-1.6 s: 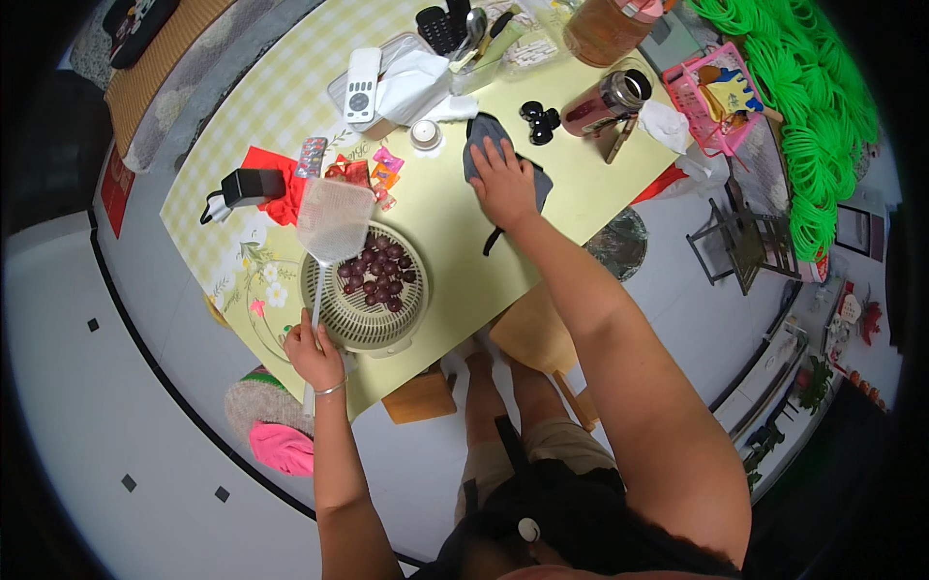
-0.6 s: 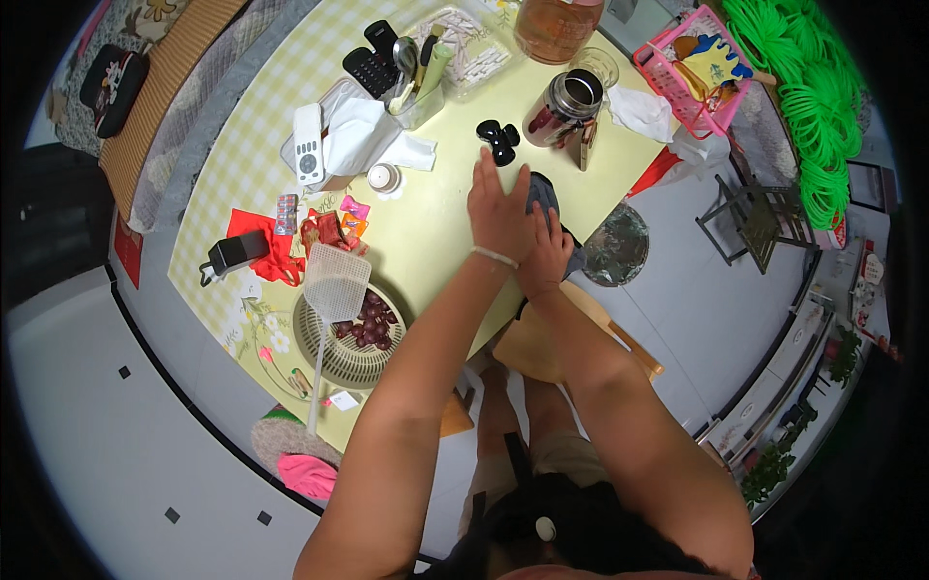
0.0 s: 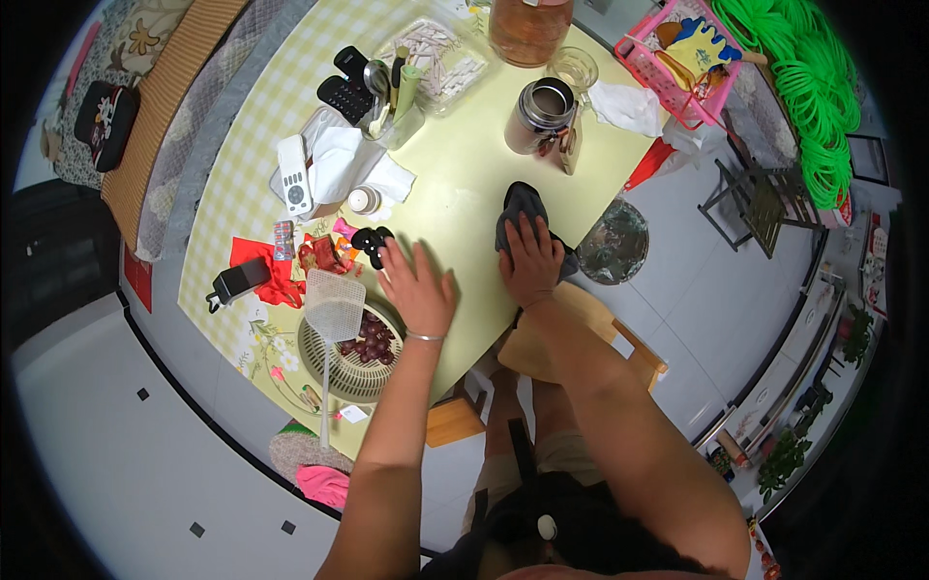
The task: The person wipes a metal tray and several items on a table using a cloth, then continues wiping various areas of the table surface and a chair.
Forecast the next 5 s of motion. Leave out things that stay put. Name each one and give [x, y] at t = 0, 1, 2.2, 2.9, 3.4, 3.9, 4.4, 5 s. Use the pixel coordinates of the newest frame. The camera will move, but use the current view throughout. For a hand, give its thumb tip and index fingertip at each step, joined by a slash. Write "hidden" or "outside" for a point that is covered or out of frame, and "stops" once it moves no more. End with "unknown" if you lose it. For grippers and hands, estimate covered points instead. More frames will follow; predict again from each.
gray and pink cleaning cloth: [528, 226] [537, 200] [445, 262] [450, 343] [572, 213] [551, 219] [543, 203] [565, 204]
left hand: [450, 275]/[421, 241] [477, 295]/[449, 270] [475, 440]/[468, 430] [483, 452]/[477, 440] [479, 453]/[474, 443] [483, 421]/[477, 407] [485, 369]/[459, 324] [492, 370]/[466, 324]
right hand: [505, 251]/[509, 223] [526, 233]/[524, 198] [440, 278]/[418, 263] [459, 355]/[433, 349] [580, 237]/[561, 215] [550, 237]/[534, 213] [545, 223]/[529, 190] [566, 234]/[552, 197]

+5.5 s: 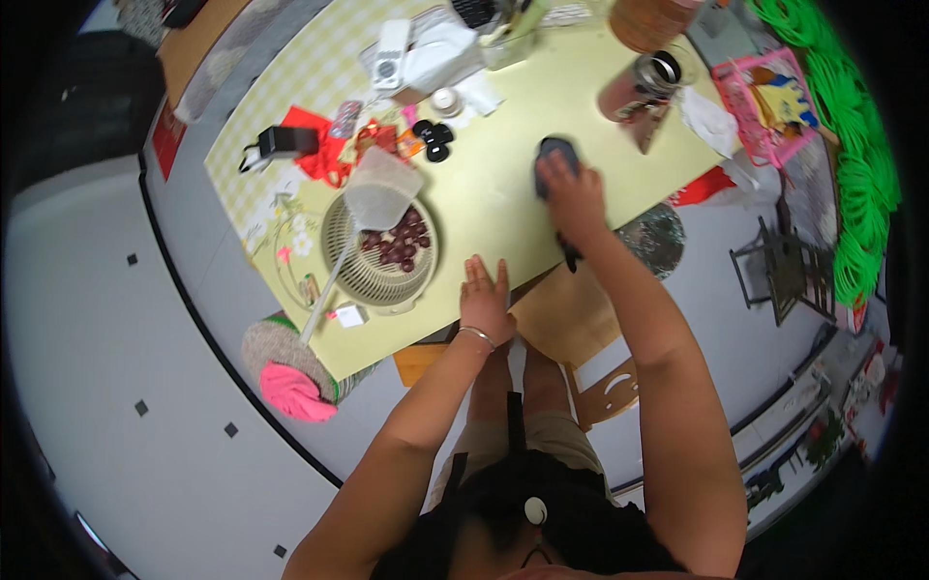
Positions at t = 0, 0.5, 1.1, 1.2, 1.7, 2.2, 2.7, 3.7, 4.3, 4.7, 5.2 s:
gray and pink cleaning cloth: [557, 174] [554, 191] [557, 191] [554, 192] [454, 289] [335, 326] [427, 320] [449, 281] [645, 284] [638, 346] [577, 486]
round colander with grapes: [380, 246] [378, 248] [358, 222] stops
left hand: [505, 311]/[496, 262] [377, 300]/[386, 296] [344, 329]/[350, 323] [352, 346]/[358, 339] [379, 344]/[378, 334] [423, 431]/[424, 425] [429, 431]/[432, 426] [417, 431]/[418, 427] [389, 411]/[392, 409] [374, 400]/[380, 403] [402, 408]/[393, 383]
right hand: [549, 199]/[538, 167] [532, 203]/[537, 167] [534, 197]/[539, 164] [533, 200]/[538, 167] [455, 312]/[438, 285] [331, 350]/[310, 335] [442, 336]/[415, 333] [460, 298]/[427, 286] [652, 293]/[647, 274] [661, 332]/[657, 307] [658, 494]/[634, 461]

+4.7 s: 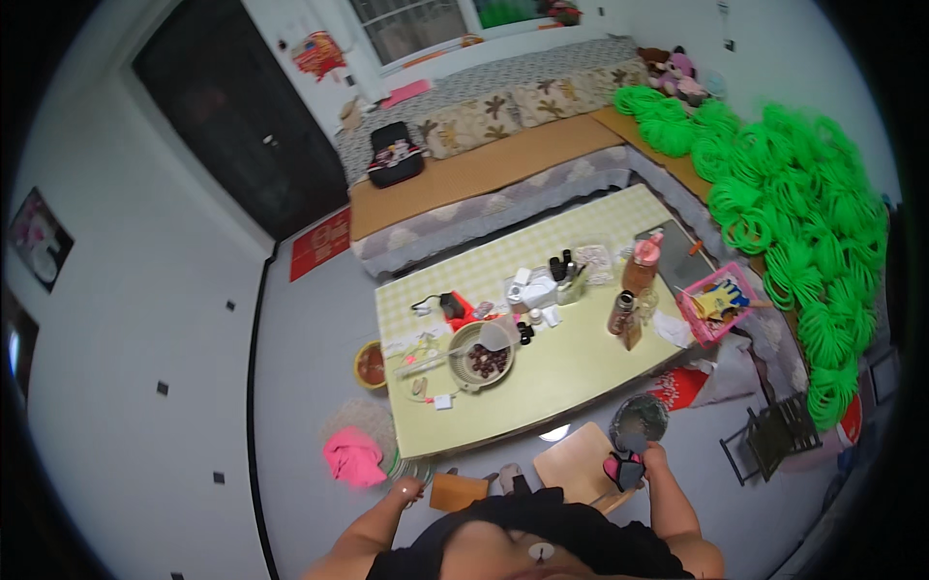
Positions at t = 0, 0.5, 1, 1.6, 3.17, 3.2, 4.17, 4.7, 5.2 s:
gray and pink cleaning cloth: [627, 468] [575, 403] [517, 436] [351, 546] [565, 509] [579, 514] [711, 499] [780, 393] [796, 367]
left hand: [425, 475]/[426, 482] [479, 432]/[476, 423] [490, 436]/[509, 428] [261, 515]/[258, 509] [512, 514]/[522, 497] [525, 517]/[535, 501] [687, 486]/[686, 481] [798, 414]/[793, 405] [728, 341]/[723, 360]
right hand: [644, 455]/[642, 442] [612, 411]/[596, 386] [561, 412]/[534, 405] outside [603, 512]/[606, 489] [612, 518]/[616, 495] [729, 521]/[733, 512] [787, 398]/[778, 395] [802, 363]/[798, 359]

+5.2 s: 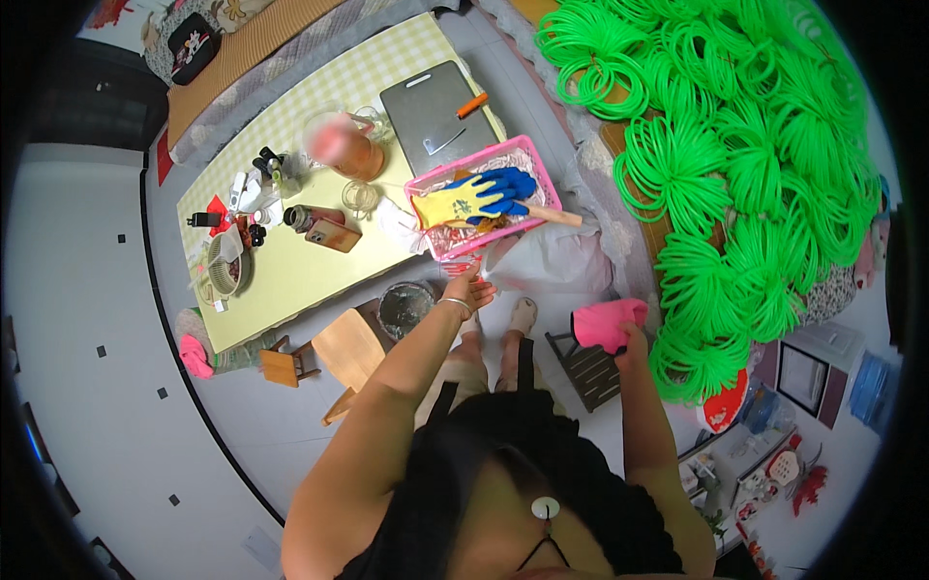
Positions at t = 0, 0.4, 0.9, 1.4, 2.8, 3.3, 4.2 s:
gray and pink cleaning cloth: [607, 323] [605, 328] [636, 280] [492, 186] [517, 175] [513, 157] [587, 275]
pink basket with gloves: [482, 197] [482, 198] [484, 248] [442, 328] [459, 297] [466, 298] [475, 196]
left hand: [477, 261]/[481, 277] [478, 239]/[481, 237] [471, 297]/[473, 292] [426, 379]/[431, 365] [438, 351]/[441, 337] [440, 350]/[444, 337] [477, 243]/[476, 239]
right hand: [619, 324]/[619, 311] [616, 326]/[616, 317] [643, 278]/[648, 265] [486, 213]/[492, 179] [518, 192]/[511, 168] [516, 181]/[507, 158] [589, 276]/[588, 259]

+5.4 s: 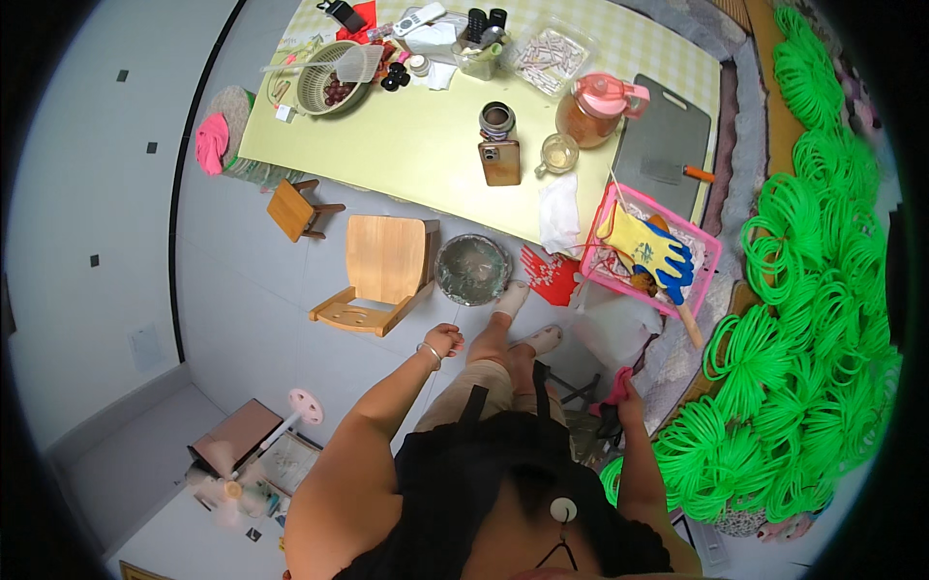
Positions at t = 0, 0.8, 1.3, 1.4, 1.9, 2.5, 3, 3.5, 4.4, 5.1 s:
gray and pink cleaning cloth: [617, 391] [517, 285] [514, 226] [490, 217] [497, 231] [406, 183] [383, 152] [440, 129] [356, 155] [503, 230]
left hand: [460, 336]/[458, 328] [413, 364]/[398, 348] [389, 352]/[371, 314] [392, 353]/[375, 314] [394, 352]/[382, 321] [391, 355]/[377, 323] [395, 356]/[382, 326] [396, 357]/[384, 326] [395, 357]/[385, 333] [395, 349]/[379, 315]
right hand: [619, 394]/[624, 376] [526, 291]/[521, 263] [507, 245]/[515, 207] [487, 233]/[495, 197] [488, 239]/[504, 204] [409, 187]/[406, 155] [383, 167]/[378, 144] [426, 144]/[441, 118] [358, 173]/[355, 145] [506, 255]/[499, 228]

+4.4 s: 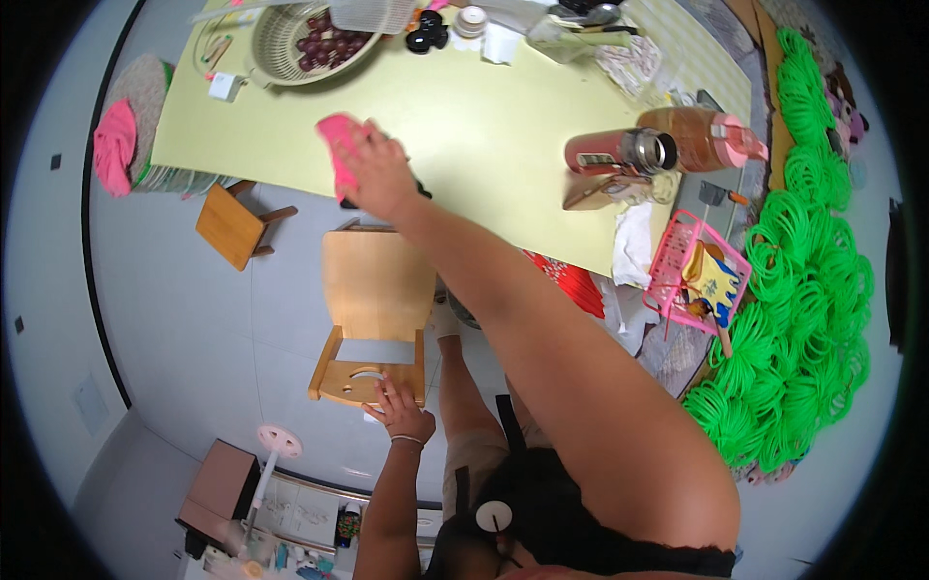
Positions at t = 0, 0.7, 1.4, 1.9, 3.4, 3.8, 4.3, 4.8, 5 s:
gray and pink cleaning cloth: [348, 152] [559, 256] [573, 332] [590, 318] [478, 164] [570, 153] [566, 214] [577, 230] [571, 147]
smartphone in brown case: [605, 191] [605, 191] [600, 183] [575, 191] [417, 324] [428, 322] [446, 328] stops
red steel thermos: [620, 152] [620, 152] [620, 152] [620, 152] [472, 88] stops
left hand: [423, 413]/[403, 387] [430, 410]/[398, 371] [626, 192]/[569, 166] [594, 190]/[548, 175] [438, 324]/[389, 303] [447, 325]/[404, 299] [468, 336]/[424, 306] [470, 342]/[426, 311] [471, 343]/[426, 313]
right hand: [353, 181]/[349, 137] [561, 286]/[558, 256] [568, 352]/[582, 324] [585, 342]/[598, 311] [482, 180]/[505, 116] [544, 169]/[559, 138] [545, 228]/[563, 196] [550, 235]/[570, 203] [541, 156]/[562, 126]

